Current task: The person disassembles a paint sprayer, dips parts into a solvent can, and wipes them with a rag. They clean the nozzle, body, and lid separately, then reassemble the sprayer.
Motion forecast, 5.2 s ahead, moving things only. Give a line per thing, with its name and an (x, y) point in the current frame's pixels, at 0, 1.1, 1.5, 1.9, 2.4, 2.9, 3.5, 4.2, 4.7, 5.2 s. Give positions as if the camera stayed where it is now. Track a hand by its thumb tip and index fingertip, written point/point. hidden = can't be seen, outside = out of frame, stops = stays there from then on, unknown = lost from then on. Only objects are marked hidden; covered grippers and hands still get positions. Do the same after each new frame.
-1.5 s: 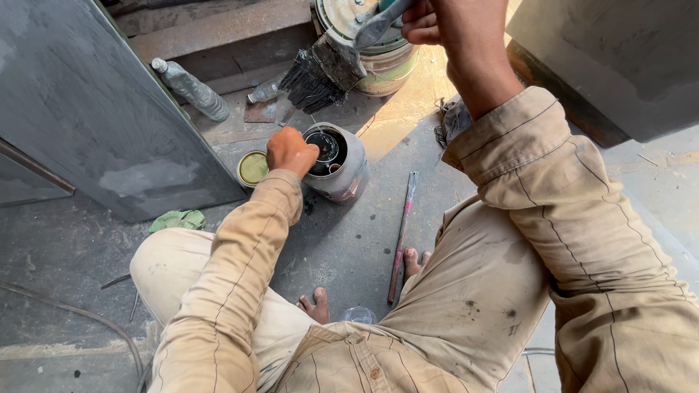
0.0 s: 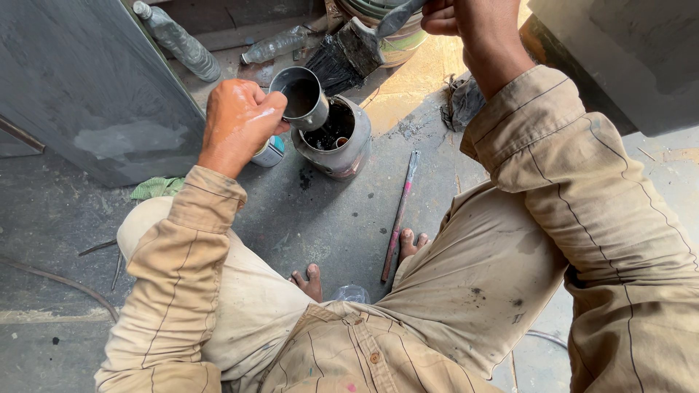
wide paintbrush with black bristles: (356, 48) (330, 130) (327, 130) (327, 130) (327, 130) (327, 130) (327, 130) (293, 128) (259, 121) (274, 93)
metal sprayer cup: (299, 97) (300, 78) (299, 82) (304, 90) (337, 74) (383, 66) (359, 45) (384, 221) (367, 234) (352, 246)
left hand: (277, 97)/(268, 124) (264, 73)/(255, 106) (260, 83)/(258, 112) (271, 94)/(269, 122) (279, 104)/(288, 129) (274, 114)/(269, 127) (283, 108)/(278, 108) (313, 105)/(304, 93) (284, 92)/(280, 73) (296, 86)/(302, 59)
right hand: outside (344, 130)/(330, 121) (323, 47)/(313, 84) (311, 60)/(306, 105) (326, 65)/(334, 84) (350, 89)/(381, 26) (335, 94)/(342, 11) (366, 244)/(369, 197) (360, 251)/(377, 224) (313, 103)/(319, 89)

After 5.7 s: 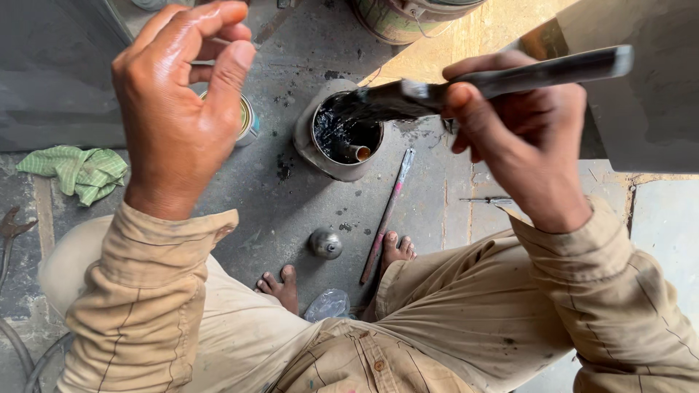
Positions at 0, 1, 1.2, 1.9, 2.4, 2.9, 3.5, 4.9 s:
wide paintbrush with black bristles: (406, 99) (609, 39) (596, 33) (625, 29) (621, 21) (623, 38) (614, 47) (668, 54)
left hand: (246, 42)/(247, 15) (373, 142)/(375, 129) (370, 138)/(370, 131) (355, 154)/(346, 149) (347, 152)/(336, 145) (354, 133)/(343, 131) (344, 134)/(338, 135) (337, 89)/(332, 90)
right hand: (453, 82)/(444, 72) outside/(648, 28) outside/(620, 14) outside/(598, 8) outside outside/(601, 2) outside/(588, 9) outside/(619, 27)

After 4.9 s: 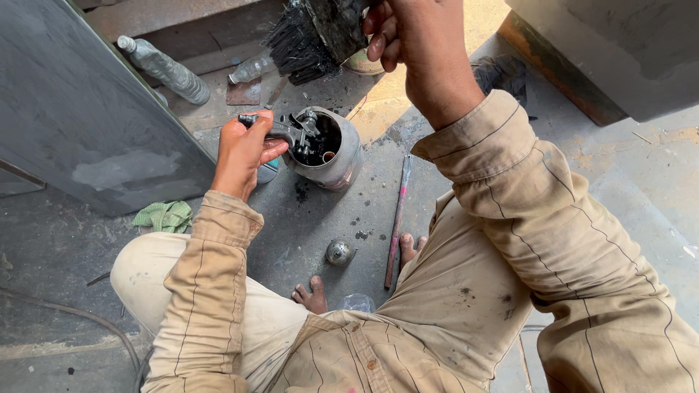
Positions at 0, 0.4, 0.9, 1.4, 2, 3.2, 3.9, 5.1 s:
wide paintbrush with black bristles: (334, 25) (335, 29) (333, 45) (330, 61) (331, 47) (342, 25) (326, 45) (336, 44)
black spray gun body: (284, 130) (293, 124) (283, 134) (293, 191) (301, 239) stops
left hand: (267, 114)/(272, 116) (255, 118)/(283, 126) (241, 124)/(273, 140) (282, 204)/(275, 201) (308, 171)/(300, 184) (325, 160)/(322, 162) (332, 143)/(327, 143) (306, 139)/(308, 131)

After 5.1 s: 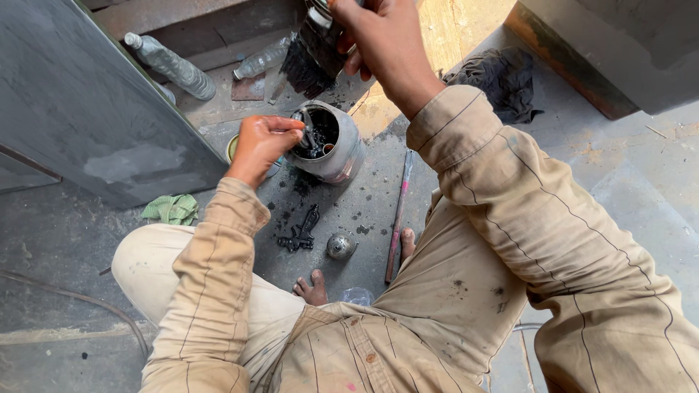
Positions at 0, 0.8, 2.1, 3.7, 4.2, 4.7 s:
wide paintbrush with black bristles: (320, 44) (324, 120) hidden hidden hidden hidden
grey solvent can: (325, 144) (325, 144) (287, 68) (294, 75) stops
round metal sprayer lid: (307, 130) (274, 128) (287, 135) (339, 196) stops
dark grey rag: (497, 84) (497, 84) (497, 84) (396, 103) (391, 114) (373, 82)
left hand: (299, 135)/(301, 128) (265, 136)/(263, 128) (281, 133)/(284, 127) (384, 94)/(368, 47) (329, 125)/(320, 112) (287, 232)/(281, 229)
right hand: (335, 2)/(336, 24) (336, 123)/(346, 99) (316, 47)/(327, 55) (418, 25)/(406, 14) unknown

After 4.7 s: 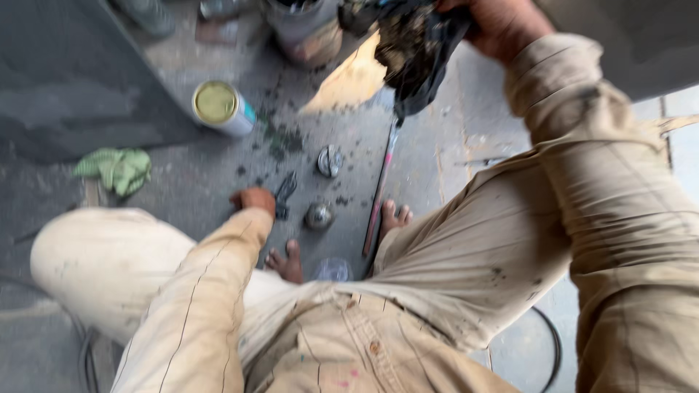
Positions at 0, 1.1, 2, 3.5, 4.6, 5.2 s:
black spray gun body: (282, 196) (286, 24) outside outside outside outside
dark grey rag: (413, 49) (344, 41) (355, 16) (309, 30) (314, 23) (302, 31)
left hand: (261, 207)/(253, 204) (258, 22)/(291, 64) outside/(327, 0) outside (281, 10)/(283, 8) (274, 11)/(283, 10)
right hand: (444, 1)/outside (361, 63)/outside outside (306, 24)/outside (307, 21)/outside (301, 33)/outside

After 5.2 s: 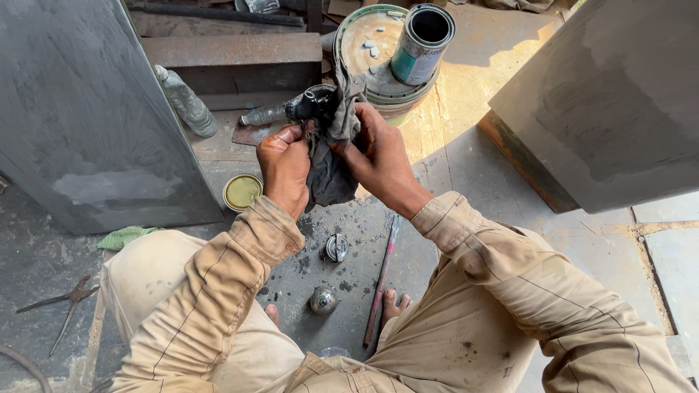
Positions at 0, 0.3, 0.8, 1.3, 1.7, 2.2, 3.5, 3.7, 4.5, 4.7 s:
black spray gun body: (312, 107) (311, 109) (323, 107) (349, 50) (345, 82) (347, 74) (287, 91) (316, 106) (317, 149) (320, 135)
dark grey rag: (334, 142) (340, 142) (359, 131) (359, 128) (359, 116) (376, 127) (425, 69) (360, 120) (435, 90) (428, 65)
left hand: (312, 126)/(318, 126) (312, 132)/(318, 126) (331, 127)/(333, 116) (318, 168)/(320, 150) (320, 141)/(318, 129) (335, 131)/(336, 114) (276, 96)/(289, 113) (325, 120)/(337, 126) (328, 148)/(336, 146) (316, 131)/(341, 146)
right hand: (333, 144)/(337, 116) (340, 138)/(339, 107) (364, 124)/(359, 107) (369, 104)/(372, 68) (384, 80)/(362, 95) (400, 77)/(384, 115) (423, 73)/(420, 62) (350, 136)/(349, 118) (468, 51)/(421, 58) (451, 55)/(432, 50)

